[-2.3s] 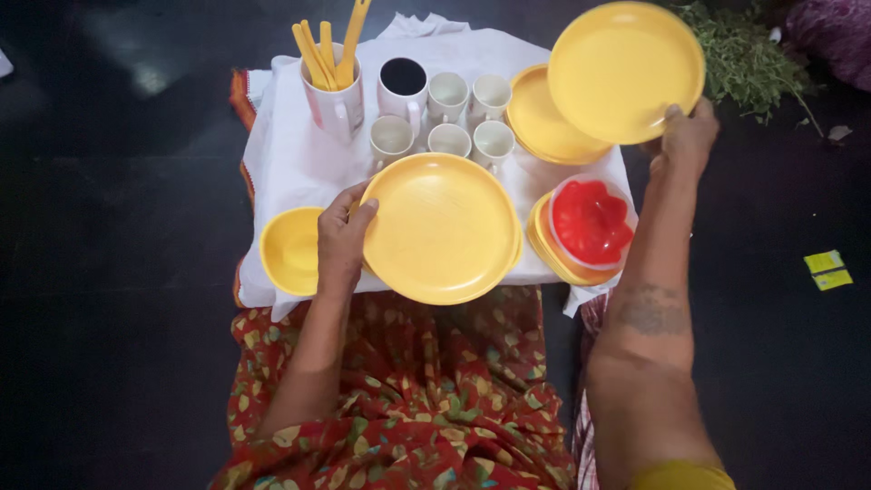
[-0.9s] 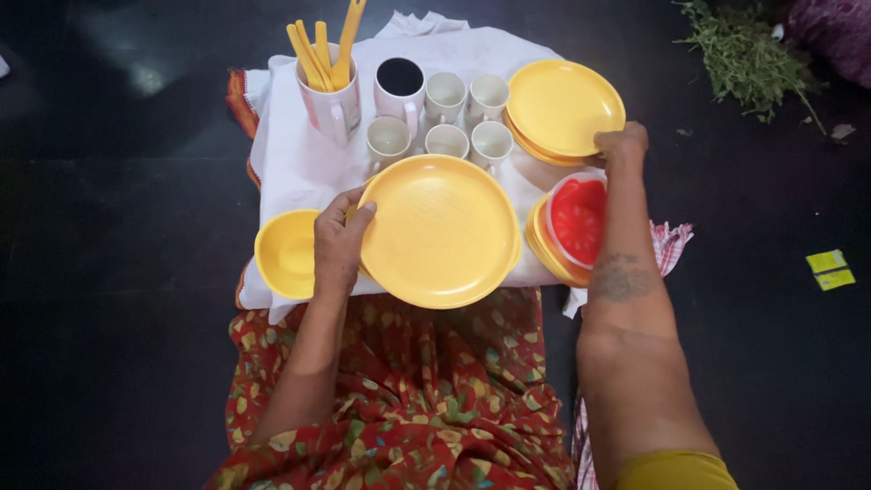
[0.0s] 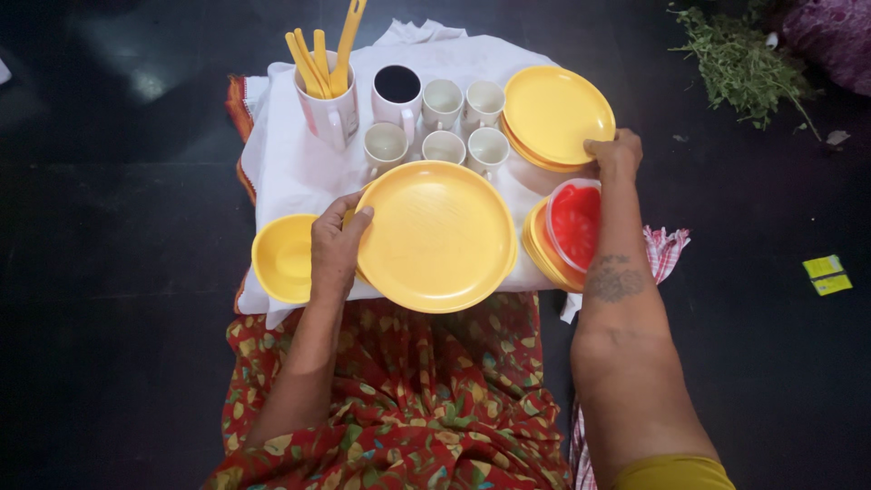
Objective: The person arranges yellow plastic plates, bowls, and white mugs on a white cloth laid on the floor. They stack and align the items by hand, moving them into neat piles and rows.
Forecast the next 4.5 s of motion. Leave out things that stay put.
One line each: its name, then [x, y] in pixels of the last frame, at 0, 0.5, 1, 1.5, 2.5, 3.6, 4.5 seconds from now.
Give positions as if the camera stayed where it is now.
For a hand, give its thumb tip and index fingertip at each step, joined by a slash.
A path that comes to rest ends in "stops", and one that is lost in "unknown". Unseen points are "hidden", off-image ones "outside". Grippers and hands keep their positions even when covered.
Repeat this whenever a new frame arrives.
round yellow plate: [434, 237] [433, 235] [436, 237] [435, 232] [448, 225] [458, 211] [456, 200]
right hand: [585, 143]/[600, 134] [584, 148]/[600, 143] [587, 143]/[616, 136] [489, 214]/[506, 200] [508, 217]/[508, 189] [519, 205]/[524, 183] [517, 216]/[537, 185]

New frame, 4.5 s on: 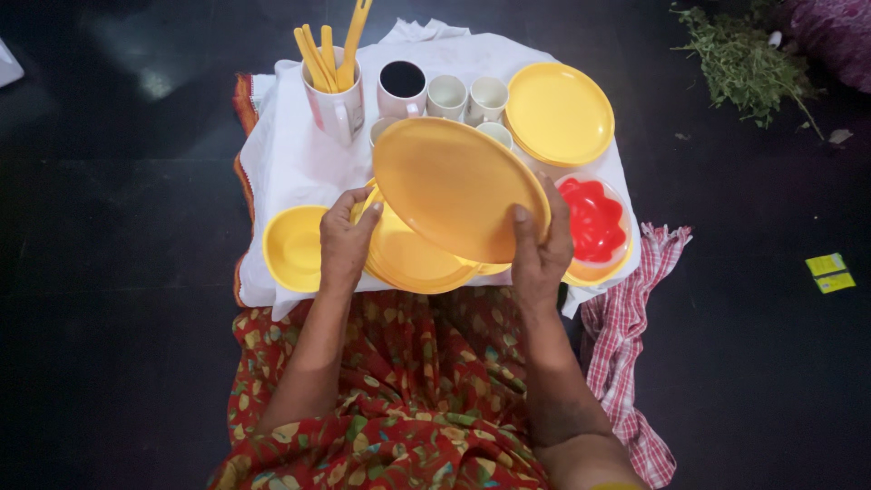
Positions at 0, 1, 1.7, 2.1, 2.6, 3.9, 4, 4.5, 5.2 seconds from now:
round yellow plate: [460, 191] [627, 68] [573, 112] [564, 110] stops
round yellow lid with tab: [419, 238] [426, 226] [426, 225] [424, 224] [425, 224] [430, 218] [430, 215] [442, 205] [582, 97]
flat round yellow lid with tabs: hidden hidden hidden hidden hidden hidden hidden [414, 239] [432, 223]
left hand: [379, 203]/[377, 193] [377, 200]/[376, 190] [373, 200]/[374, 190] [372, 201]/[372, 190] [371, 201]/[372, 191] [357, 193]/[377, 190] [347, 190]/[375, 191] [375, 203]/[377, 190] [382, 205]/[385, 190]
right hand: [521, 209]/[541, 178] [668, 106]/[697, 74] [615, 142]/[616, 140] [599, 144]/[611, 150] [569, 113]/[587, 100] [488, 198]/[487, 194] [492, 197]/[486, 195] [497, 196]/[490, 193] [618, 119]/[624, 118]

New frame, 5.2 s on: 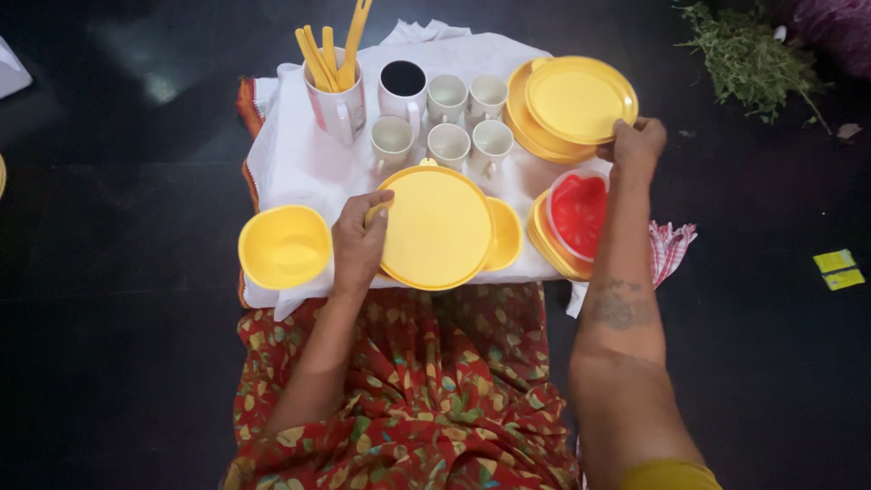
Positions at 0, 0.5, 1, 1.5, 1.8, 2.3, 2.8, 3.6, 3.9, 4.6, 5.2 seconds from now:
round yellow lid with tab: [581, 99] [564, 108] [564, 110] [564, 110] hidden hidden hidden hidden hidden hidden hidden
flat round yellow lid with tabs: [431, 227] [431, 230] [434, 225] [462, 195] [601, 85] [572, 105] [564, 101] [557, 102] stops
yellow plastic bowl: [284, 246] [284, 246] [284, 246] [284, 246] [284, 246] [284, 246] [284, 246] [284, 246] [284, 246] [293, 258] [308, 222]
left hand: [382, 210]/[385, 195] [378, 213]/[384, 198] [380, 210]/[386, 191] [388, 209]/[384, 185] [382, 212]/[380, 194] [380, 214]/[383, 201] [383, 215]/[384, 203] [374, 218]/[377, 205] [363, 235]/[364, 220] [281, 259]/[265, 231] [289, 238]/[277, 200]
right hand: [618, 121]/[624, 120] [598, 129]/[615, 109] [491, 214]/[500, 197] [530, 193]/[522, 186] [644, 123]/[658, 105] [603, 140]/[606, 138] [604, 135]/[606, 132] [518, 220]/[519, 207] [491, 262]/[495, 241] [459, 282]/[457, 253] [428, 277]/[423, 263]

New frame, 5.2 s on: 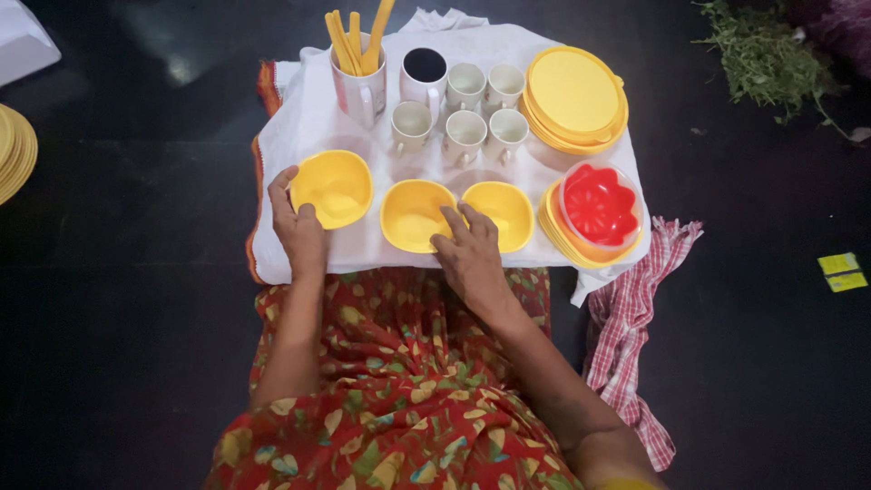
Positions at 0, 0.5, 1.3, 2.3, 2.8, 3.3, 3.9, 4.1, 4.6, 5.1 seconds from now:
yellow plastic bowl: [331, 188] [342, 202] [343, 204] [342, 198] [343, 203] [347, 209] [342, 207] [337, 208] stops
yellow plastic bowl: [418, 215] [419, 214] [422, 205] [427, 192] [420, 203] [424, 197] [420, 205] stops
left hand: [305, 209]/[295, 170] [312, 198]/[317, 181] [309, 197]/[324, 189] [303, 190]/[321, 181] [312, 194]/[318, 182] [313, 196]/[321, 188] [316, 199]/[303, 178] [316, 199]/[304, 176] [301, 202]/[290, 178] [306, 204]/[290, 181]
right hand: [440, 253]/[436, 239] [442, 250]/[438, 233] [442, 244]/[435, 229] [442, 236]/[434, 226] [441, 245]/[425, 233] [442, 240]/[429, 231] [434, 246]/[424, 222] [466, 238]/[464, 216] [595, 244]/[598, 228] [595, 237]/[592, 229]

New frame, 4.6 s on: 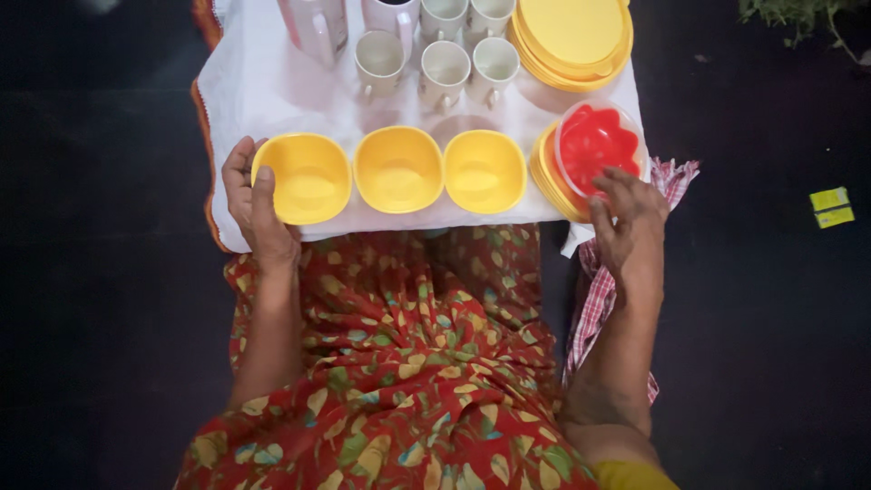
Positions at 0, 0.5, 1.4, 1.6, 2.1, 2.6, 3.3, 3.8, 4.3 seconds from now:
yellow plastic bowl: [301, 178] [304, 180] [301, 182] [301, 182] [303, 179] [300, 181] [284, 110] [280, 73] [260, 69]
yellow plastic bowl: [485, 171] [485, 171] [485, 171] [485, 170] [496, 162] [494, 163] [499, 161] [501, 157] [295, 172]
left hand: [264, 170]/[249, 143] [270, 172]/[249, 146] [273, 171]/[261, 148] [277, 171]/[262, 147] [283, 171]/[265, 145] [280, 175]/[265, 148] [259, 120]/[246, 77] [243, 75]/[222, 59] [211, 161]/[238, 133]
right hand: [593, 200]/[598, 182] [593, 191]/[591, 183] [497, 214]/[489, 201] [495, 214]/[487, 201] [504, 212]/[496, 194] [497, 215]/[495, 195] [503, 208]/[491, 192] [505, 207]/[495, 189] [342, 226]/[318, 213]

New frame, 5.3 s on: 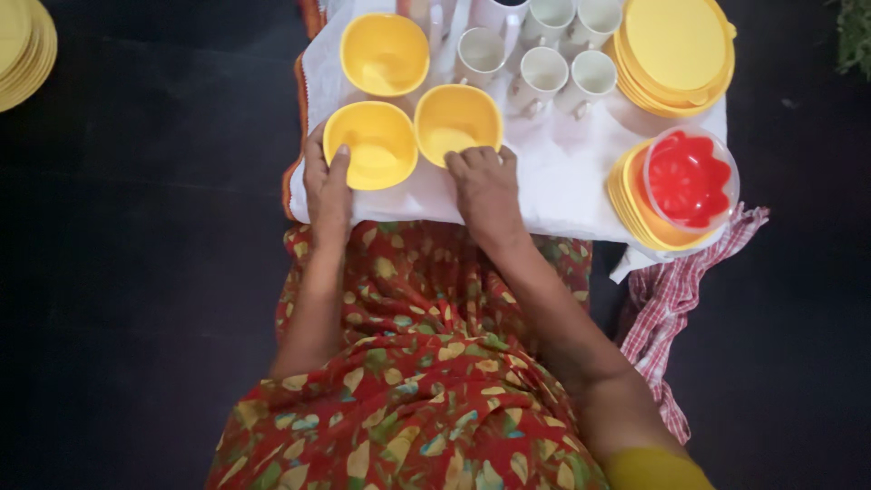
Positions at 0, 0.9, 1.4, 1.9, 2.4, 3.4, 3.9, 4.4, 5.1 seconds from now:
red flower-shaped mould: [690, 178] [678, 174] [635, 179] [585, 160] [603, 168] [696, 31] [696, 31] hidden hidden
red flower-shaped mould: hidden hidden hidden hidden hidden [596, 173] [641, 105] [700, 32] [700, 32]
stack of square yellow saucers: [661, 196] [651, 193] [607, 195] [564, 176] [568, 178] stops
left hand: [343, 148]/[334, 120] [564, 209]/[562, 175] [572, 172]/[556, 154] [519, 164]/[519, 156] [527, 160]/[519, 147] [528, 162]/[523, 143] [526, 165]/[524, 147] [528, 163]/[524, 148] [533, 145]/[530, 137]
right hand: [459, 172]/[449, 158] [712, 197]/[720, 187] [663, 198]/[670, 169] [624, 163]/[649, 142] [654, 156]/[667, 148] [707, 95]/[704, 99] [694, 113]/[693, 110] [729, 93]/[743, 81] [617, 176]/[623, 181]

